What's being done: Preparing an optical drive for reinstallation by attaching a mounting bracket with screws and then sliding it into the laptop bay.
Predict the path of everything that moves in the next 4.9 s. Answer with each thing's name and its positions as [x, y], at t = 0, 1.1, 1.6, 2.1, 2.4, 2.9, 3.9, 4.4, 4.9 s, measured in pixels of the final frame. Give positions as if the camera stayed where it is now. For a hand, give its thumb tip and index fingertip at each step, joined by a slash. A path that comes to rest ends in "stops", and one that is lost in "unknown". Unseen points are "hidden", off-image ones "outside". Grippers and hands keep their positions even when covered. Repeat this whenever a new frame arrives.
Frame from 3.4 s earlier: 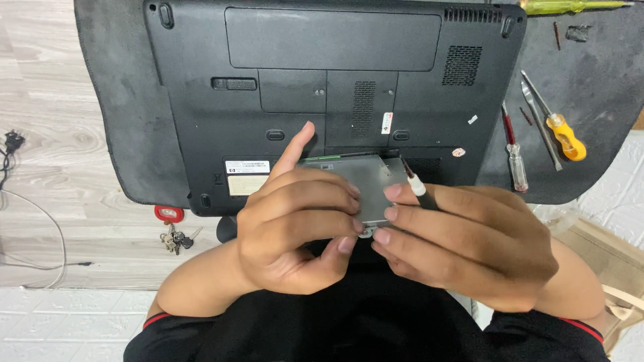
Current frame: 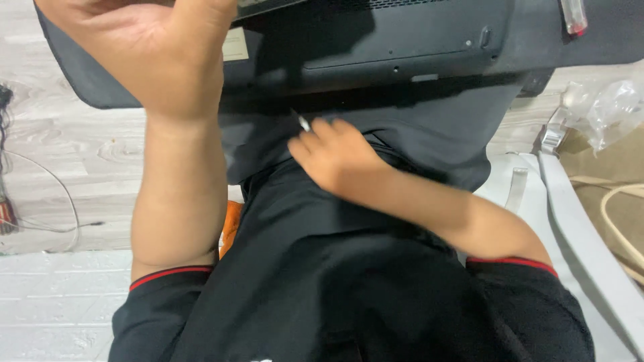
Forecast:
black precision screwdriver with blue cap: [306, 126] [437, 142] [402, 127] [372, 114] [357, 107] [408, 60] outside outside outside
right hand: [305, 152]/[303, 149] [398, 156]/[386, 152] [354, 104]/[339, 97] [350, 102]/[344, 102] [337, 129]/[342, 133] outside outside outside unknown

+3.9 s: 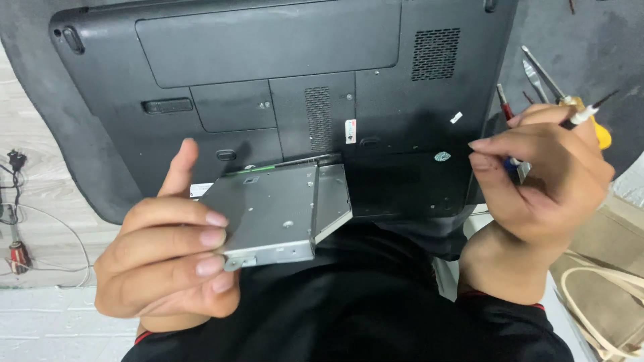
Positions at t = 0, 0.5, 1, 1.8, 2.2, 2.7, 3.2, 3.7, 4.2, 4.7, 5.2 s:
silver optical drive: [274, 211] [220, 183] [215, 159] [236, 131] [246, 127] [247, 130] [246, 137] [260, 150] [256, 163] [270, 159] [252, 161]
black precision screwdriver with blue cap: [563, 128] [315, 55] [435, 63] [535, 71] [527, 79] [529, 78] [528, 78] [485, 30] [465, 13] [472, 88] [395, 193]
small metal mounting bracket: [240, 262] [196, 194] [305, 148] [419, 100] [415, 104] stops
left hand: [227, 275]/[216, 260] [178, 197]/[165, 187] [168, 142]/[159, 140] [133, 93]/[149, 84] [142, 88]/[163, 77] [78, 127]/[172, 87] [150, 130]/[164, 88] [186, 107]/[194, 79] [217, 105]/[207, 78] [277, 140]/[289, 63] [336, 279]/[360, 265]
right hand: [475, 146]/[481, 148] [278, 156]/[256, 145] unknown

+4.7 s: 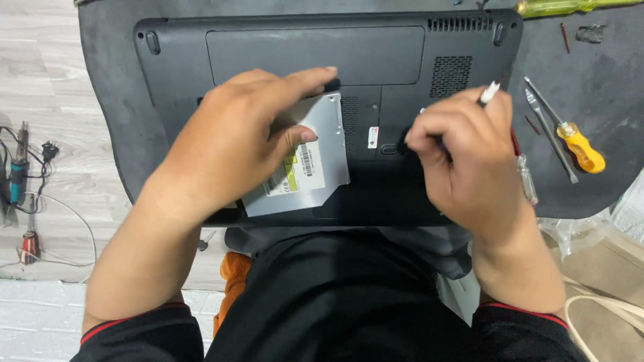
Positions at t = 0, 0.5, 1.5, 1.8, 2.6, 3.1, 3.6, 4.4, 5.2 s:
silver optical drive: [300, 156] [285, 154] stops
black precision screwdriver with blue cap: [483, 101] [413, 189] [367, 210] [373, 208] [459, 264] [422, 266] [420, 262] [447, 233] [404, 88]
left hand: [309, 138]/[329, 73] [361, 252]/[382, 242] [348, 224]/[368, 213] [350, 229]/[365, 215] [370, 203]/[381, 209] [377, 220]/[393, 230] [375, 220]/[392, 228] [389, 234]/[403, 210] [366, 181]/[342, 124]
right hand: [421, 130]/[419, 140] [396, 246]/[390, 245] [381, 211]/[369, 210] [381, 217]/[372, 213] [498, 326]/[490, 298] [445, 323]/[454, 320] [436, 314]/[460, 306] [491, 255]/[495, 242] [387, 94]/[432, 69]

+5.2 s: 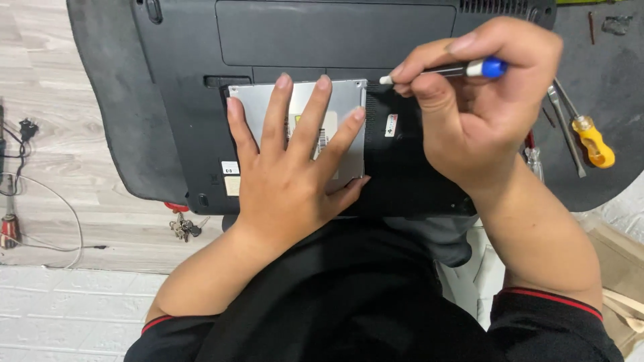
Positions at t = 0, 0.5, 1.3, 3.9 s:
black precision screwdriver with blue cap: [441, 72] [419, 84] hidden hidden
left hand: [380, 170]/[360, 110] [376, 166]/[359, 110] [373, 173]/[358, 108] [380, 113]/[379, 90]
right hand: [423, 78]/[474, 52] [401, 89]/[428, 70] [369, 87]/[372, 98] unknown

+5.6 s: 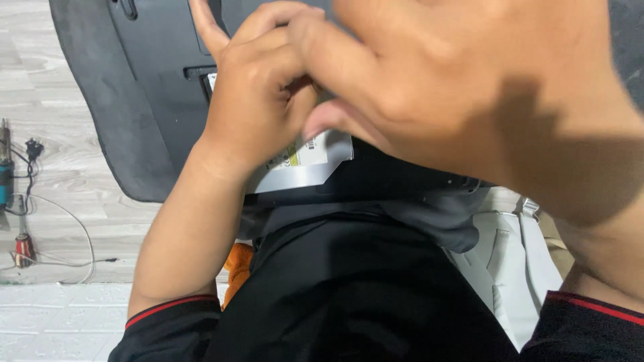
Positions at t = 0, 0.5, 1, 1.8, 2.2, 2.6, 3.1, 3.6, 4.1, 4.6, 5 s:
black precision screwdriver with blue cap: hidden hidden hidden hidden hidden hidden hidden outside [371, 150] [359, 156] [338, 159]
small table covered with gray mat: [352, 65] [352, 65] [352, 65] [372, 74] [356, 105] [387, 104] [365, 98] [346, 139] stops

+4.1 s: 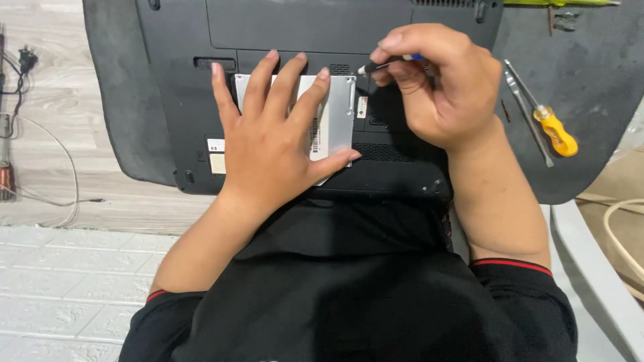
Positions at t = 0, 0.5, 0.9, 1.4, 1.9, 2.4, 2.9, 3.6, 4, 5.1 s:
black precision screwdriver with blue cap: [387, 63] [375, 69] [356, 70] [363, 65] [368, 86] [357, 79] [346, 73] hidden hidden hidden
left hand: [365, 151]/[324, 76] [365, 147]/[324, 72] [363, 146]/[324, 69] [364, 140]/[323, 65] [362, 140]/[325, 65] [361, 143]/[321, 67] [344, 101]/[341, 67] [323, 76]/[342, 72] [328, 79]/[332, 79] [345, 80]/[350, 68]
right hand: [395, 54]/[394, 45] [386, 57]/[376, 57] [389, 60]/[374, 72] [392, 48]/[388, 50] [371, 93]/[348, 104] [334, 45]/[355, 57] [335, 59]/[367, 66] [366, 23]/[347, 51] [347, 50]/[313, 50] [396, 36]/[394, 77]

